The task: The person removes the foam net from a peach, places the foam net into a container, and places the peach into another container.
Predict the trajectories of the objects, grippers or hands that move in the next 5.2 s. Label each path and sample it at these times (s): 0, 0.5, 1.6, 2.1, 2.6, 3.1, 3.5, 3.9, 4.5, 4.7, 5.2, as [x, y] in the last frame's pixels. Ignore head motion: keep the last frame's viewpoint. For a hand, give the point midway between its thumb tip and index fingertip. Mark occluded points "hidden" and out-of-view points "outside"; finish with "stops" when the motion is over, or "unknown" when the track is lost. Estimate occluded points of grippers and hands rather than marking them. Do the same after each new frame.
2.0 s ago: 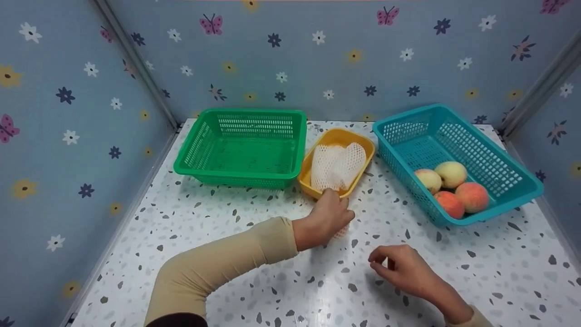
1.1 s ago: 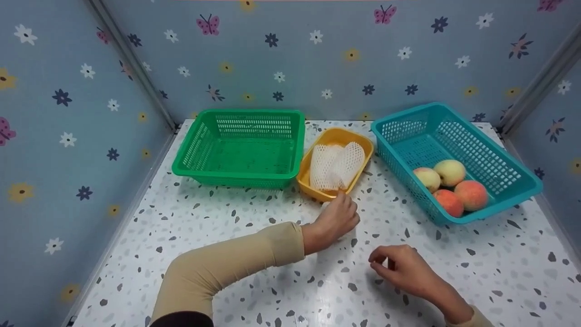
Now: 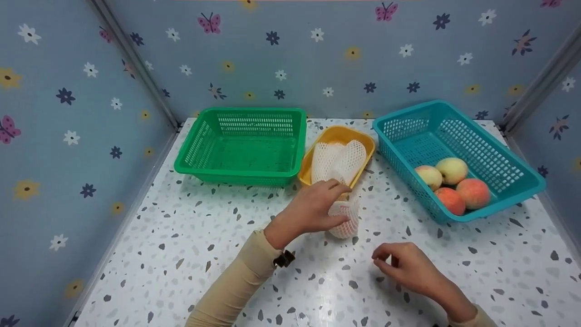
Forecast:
white foam net sleeve: [343, 219] [343, 219] [344, 220] [343, 219] [343, 217] [341, 219] [342, 219] [347, 214] [374, 205] [376, 195] [359, 157]
left hand: [344, 202] [336, 203] [336, 207] [333, 206] [306, 209] [297, 213] [301, 214] [302, 215] [300, 218] stops
right hand: [367, 258] [364, 252] [364, 241] [365, 231] [349, 201] [339, 205] [343, 202] [357, 196] [387, 192] [388, 183] [369, 145]

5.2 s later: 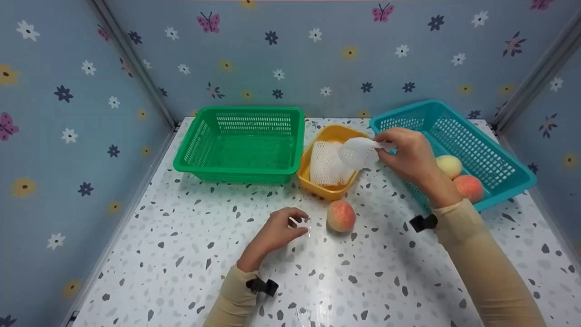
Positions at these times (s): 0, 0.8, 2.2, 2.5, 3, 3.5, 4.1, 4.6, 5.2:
white foam net sleeve: [359, 153] [334, 124] [335, 139] [337, 143] [333, 141] [340, 143] stops
left hand: [300, 218] [299, 220] [300, 221] [300, 222] [300, 222] [298, 226] [303, 232] [308, 239] [313, 238]
right hand: [368, 142] [337, 112] [321, 147] [325, 156] [326, 145] [345, 143] [361, 189] [337, 210] [327, 216]

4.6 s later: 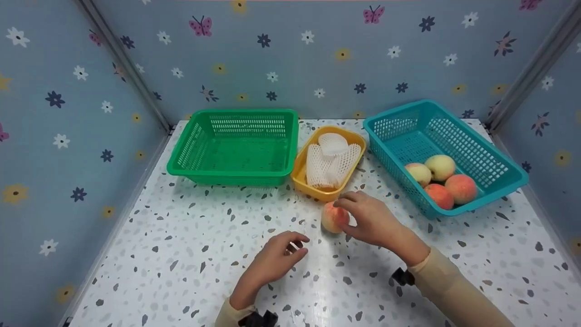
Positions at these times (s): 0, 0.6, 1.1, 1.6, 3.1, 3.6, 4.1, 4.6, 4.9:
red-yellow peach: [335, 218] [334, 220] [375, 192] [421, 170] [442, 168] [444, 170] [440, 173] stops
left hand: [302, 241] [307, 240] [309, 243] [307, 244] [306, 246] [302, 245] [292, 205] [284, 120] [269, 86]
right hand: [330, 211] [321, 218] [365, 192] [408, 167] [432, 161] [436, 158] [435, 130] [389, 103] [372, 81]

